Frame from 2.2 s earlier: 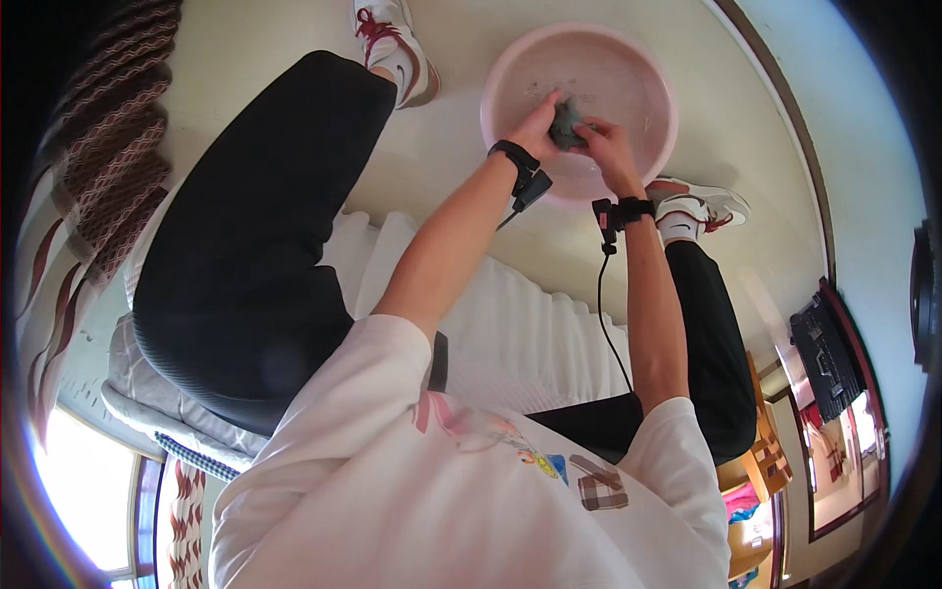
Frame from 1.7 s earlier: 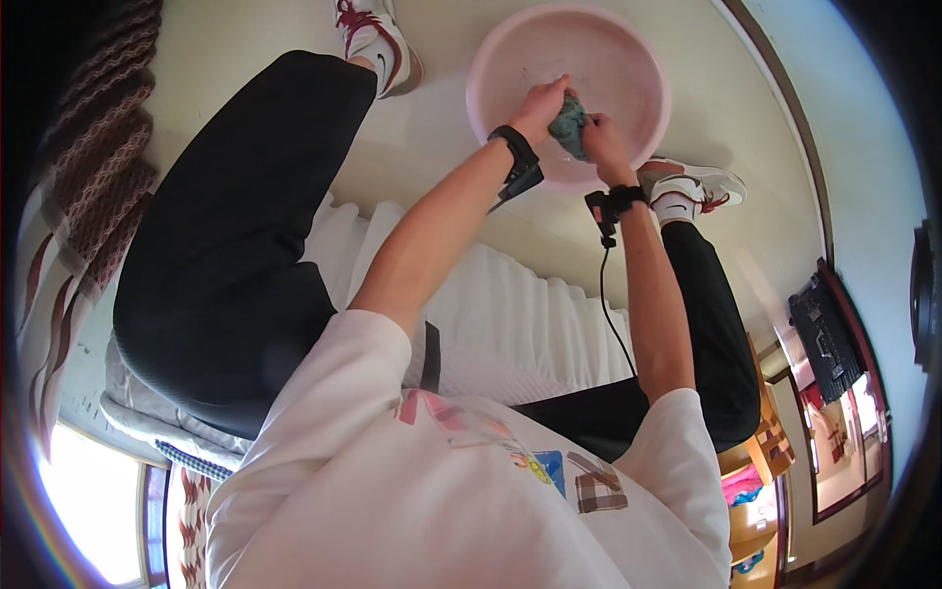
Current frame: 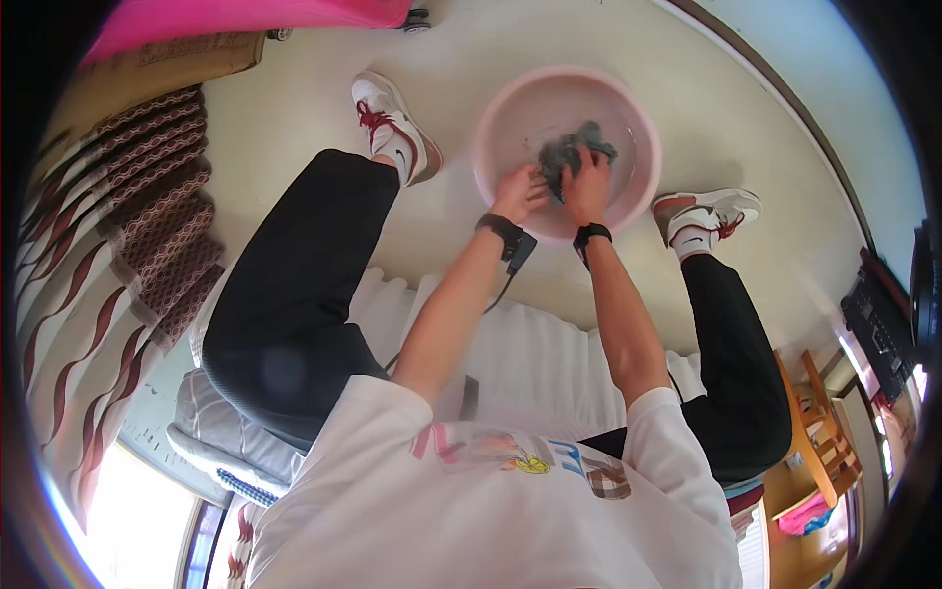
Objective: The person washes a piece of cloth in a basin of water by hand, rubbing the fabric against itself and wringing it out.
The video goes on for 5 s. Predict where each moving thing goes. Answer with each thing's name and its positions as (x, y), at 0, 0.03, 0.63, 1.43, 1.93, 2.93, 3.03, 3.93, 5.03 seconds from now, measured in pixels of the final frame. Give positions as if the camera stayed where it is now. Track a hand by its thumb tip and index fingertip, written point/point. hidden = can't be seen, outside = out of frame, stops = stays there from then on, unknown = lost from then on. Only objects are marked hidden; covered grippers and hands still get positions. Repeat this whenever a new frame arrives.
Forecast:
grey-green wet cloth: (571, 155) (573, 155) (570, 152) (566, 175) (568, 184) (589, 161) (577, 152) (558, 189) (563, 178)
left hand: (536, 163)/(545, 166) (536, 164)/(546, 167) (529, 156)/(541, 159) (552, 144)/(569, 155) (547, 156)/(559, 166) (528, 155)/(548, 163) (536, 153)/(559, 160) (546, 159)/(563, 169) (540, 182)/(536, 170)
right hand: (570, 163)/(577, 146) (569, 166)/(576, 148) (580, 162)/(587, 132) (573, 192)/(567, 176) (570, 193)/(572, 182) (591, 153)/(601, 132) (586, 136)/(600, 113) (567, 186)/(560, 183) (611, 188)/(610, 179)

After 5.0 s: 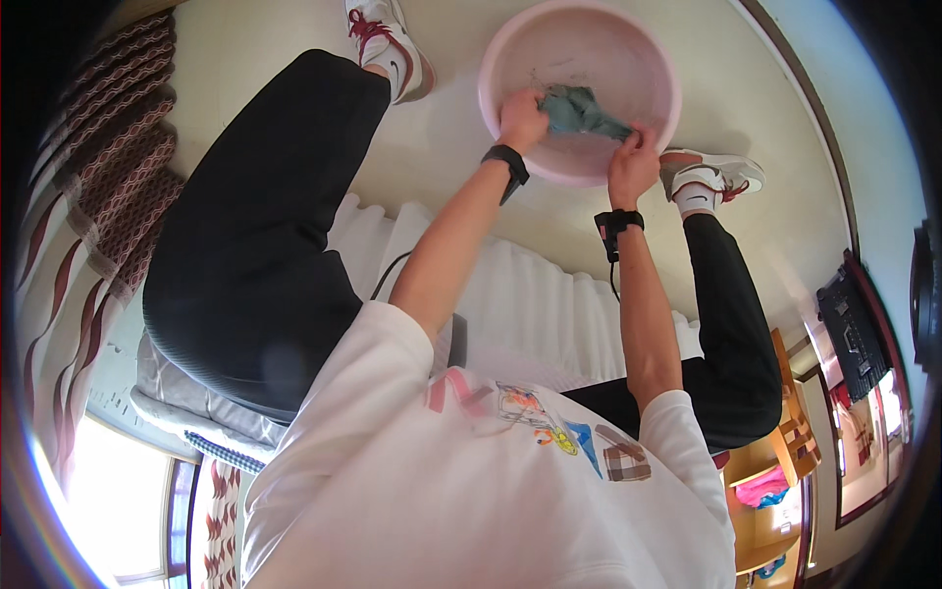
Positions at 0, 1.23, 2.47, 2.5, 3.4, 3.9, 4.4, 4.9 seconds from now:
grey-green wet cloth: (578, 113) (590, 57) (604, 95) (605, 93) (601, 64) (579, 78) (584, 87) (592, 115)
left hand: (552, 114)/(549, 101) (556, 85)/(575, 109) (561, 71)/(575, 84) (553, 69)/(568, 80) (558, 65)/(568, 74) (561, 47)/(586, 57) (571, 59)/(586, 78) (585, 64)/(579, 76)
right hand: (630, 134)/(629, 124) (582, 76)/(589, 60) (624, 99)/(631, 91) (623, 97)/(633, 88) (601, 71)/(614, 57) (592, 77)/(585, 76) (596, 86)/(590, 98) (614, 102)/(608, 109)

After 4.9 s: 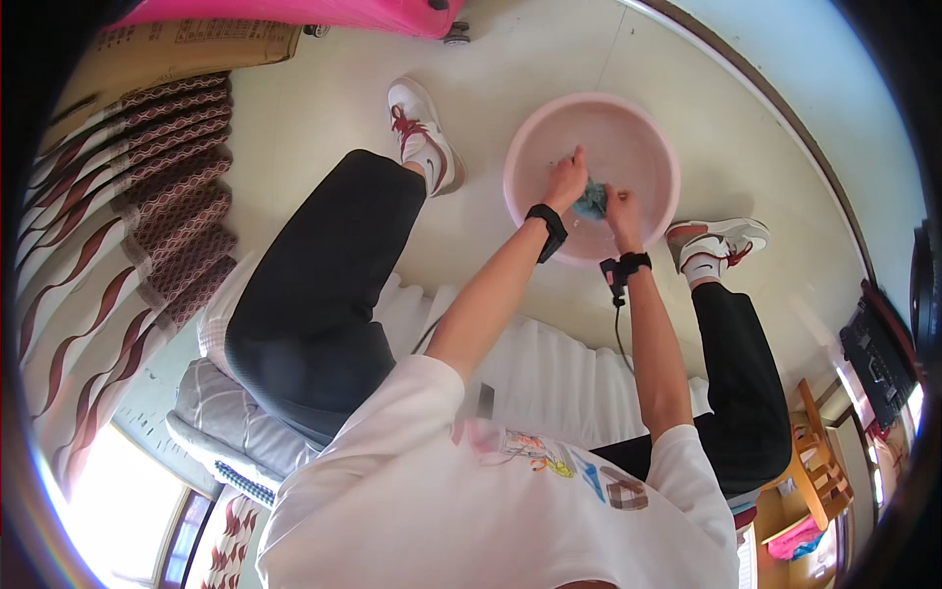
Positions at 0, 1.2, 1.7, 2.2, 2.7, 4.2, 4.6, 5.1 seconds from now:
grey-green wet cloth: (592, 200) (558, 172) (569, 176) (576, 185) (593, 166) (587, 155) (560, 157) (607, 184)
left hand: (581, 153)/(577, 164) (550, 149)/(570, 160) (561, 161)/(576, 175) (553, 172)/(545, 167) (550, 185)/(546, 180) (551, 188)/(560, 194) (535, 175)/(557, 178) (549, 169)/(558, 185)
right hand: (609, 185)/(605, 192) (566, 181)/(569, 182) (577, 182)/(576, 197) (610, 185)/(617, 187) (575, 176)/(592, 157) (606, 137)/(617, 138) (556, 185)/(555, 168) (611, 182)/(630, 175)

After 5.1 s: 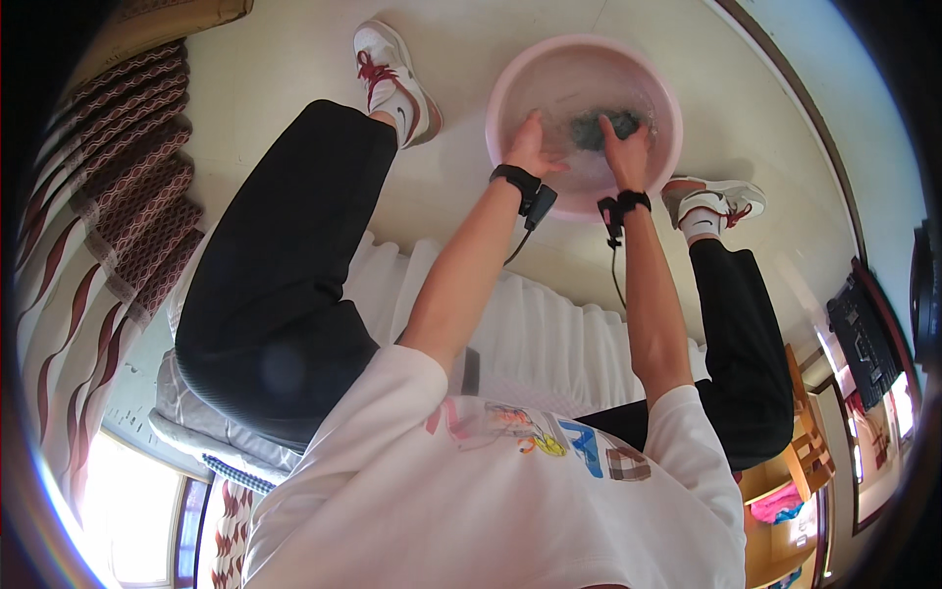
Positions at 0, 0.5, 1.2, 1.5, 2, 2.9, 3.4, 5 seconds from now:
grey-green wet cloth: (601, 128) (568, 92) (546, 114) (590, 143) (554, 98) (563, 86) (596, 128) (561, 145)
left hand: (536, 109)/(544, 126) (517, 110)/(532, 122) (511, 108)/(527, 116) (523, 107)/(520, 121) (513, 104)/(528, 111) (508, 106)/(523, 117) (509, 105)/(521, 120) (505, 116)/(525, 114)
right hand: (605, 126)/(626, 120) (569, 105)/(587, 95) (552, 143)/(554, 131) (616, 145)/(623, 142) (555, 106)/(556, 96) (540, 87)/(552, 86) (607, 128)/(614, 129) (561, 154)/(569, 143)

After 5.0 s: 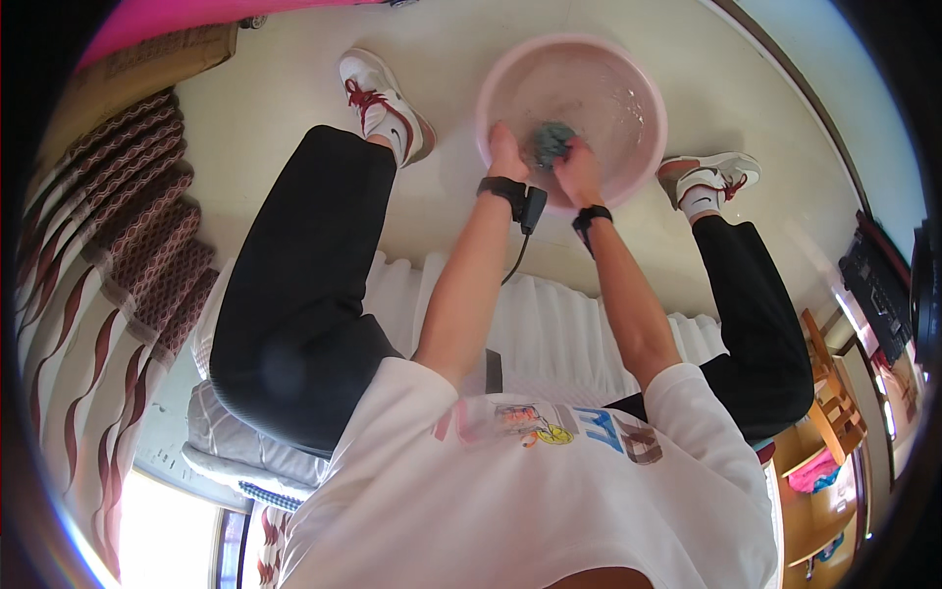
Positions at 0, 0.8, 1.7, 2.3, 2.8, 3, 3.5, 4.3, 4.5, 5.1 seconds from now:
grey-green wet cloth: (552, 143) (509, 119) (519, 132) (567, 93) (570, 147) (587, 146) (587, 142) (576, 119) (562, 120) (566, 120)
left hand: (495, 123)/(514, 118) (497, 117)/(518, 118) (497, 119)/(517, 116) (513, 111)/(549, 121) (538, 104)/(569, 110) (556, 112)/(576, 122) (547, 113)/(570, 122) (505, 102)/(522, 106) (531, 110)/(556, 114) (538, 103)/(536, 109)
right hand: (554, 152)/(560, 140) (529, 133)/(534, 113) (530, 141)/(541, 126) (558, 101)/(584, 86) (570, 157)/(579, 145) (581, 139)/(587, 143) (591, 126)/(589, 143) (610, 85)/(593, 87) (584, 91)/(566, 91) (602, 114)/(602, 121)

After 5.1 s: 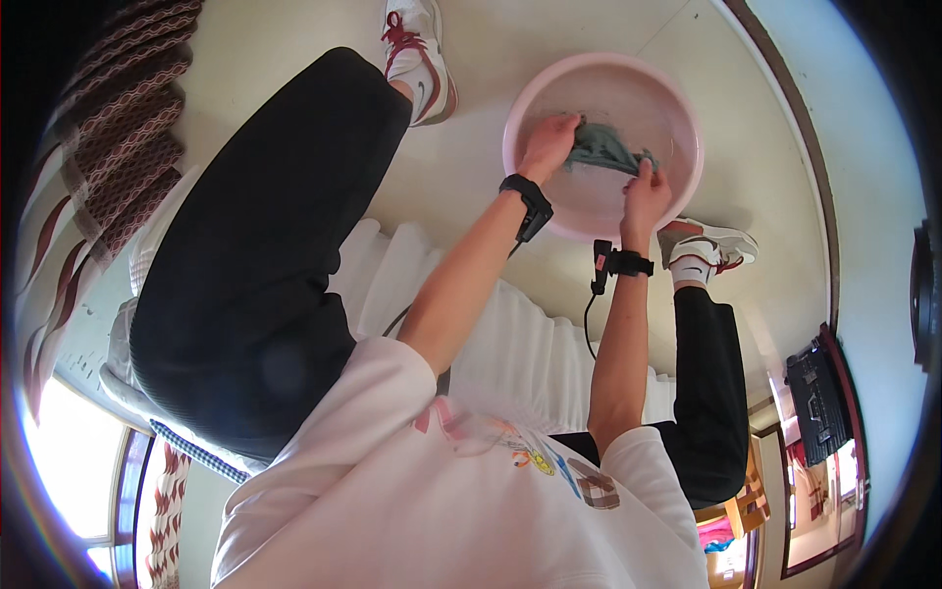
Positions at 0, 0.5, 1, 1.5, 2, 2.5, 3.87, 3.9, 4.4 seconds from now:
grey-green wet cloth: (603, 149) (615, 134) (582, 107) (603, 157) (600, 179) (599, 156) (587, 163) (585, 164) (562, 169)
left hand: (586, 121)/(578, 125) (581, 164)/(574, 164) (571, 127)/(588, 141) (587, 120)/(604, 134) (591, 130)/(596, 149) (581, 126)/(579, 119) (587, 120)/(604, 137) (588, 121)/(603, 138) (573, 130)/(564, 143)
right hand: (641, 159)/(636, 164) (596, 147)/(614, 128) (585, 112)/(597, 102) (600, 158)/(607, 164) (607, 176)/(607, 174) (623, 160)/(648, 154) (599, 166)/(590, 161) (599, 167)/(590, 162) (586, 188)/(580, 179)

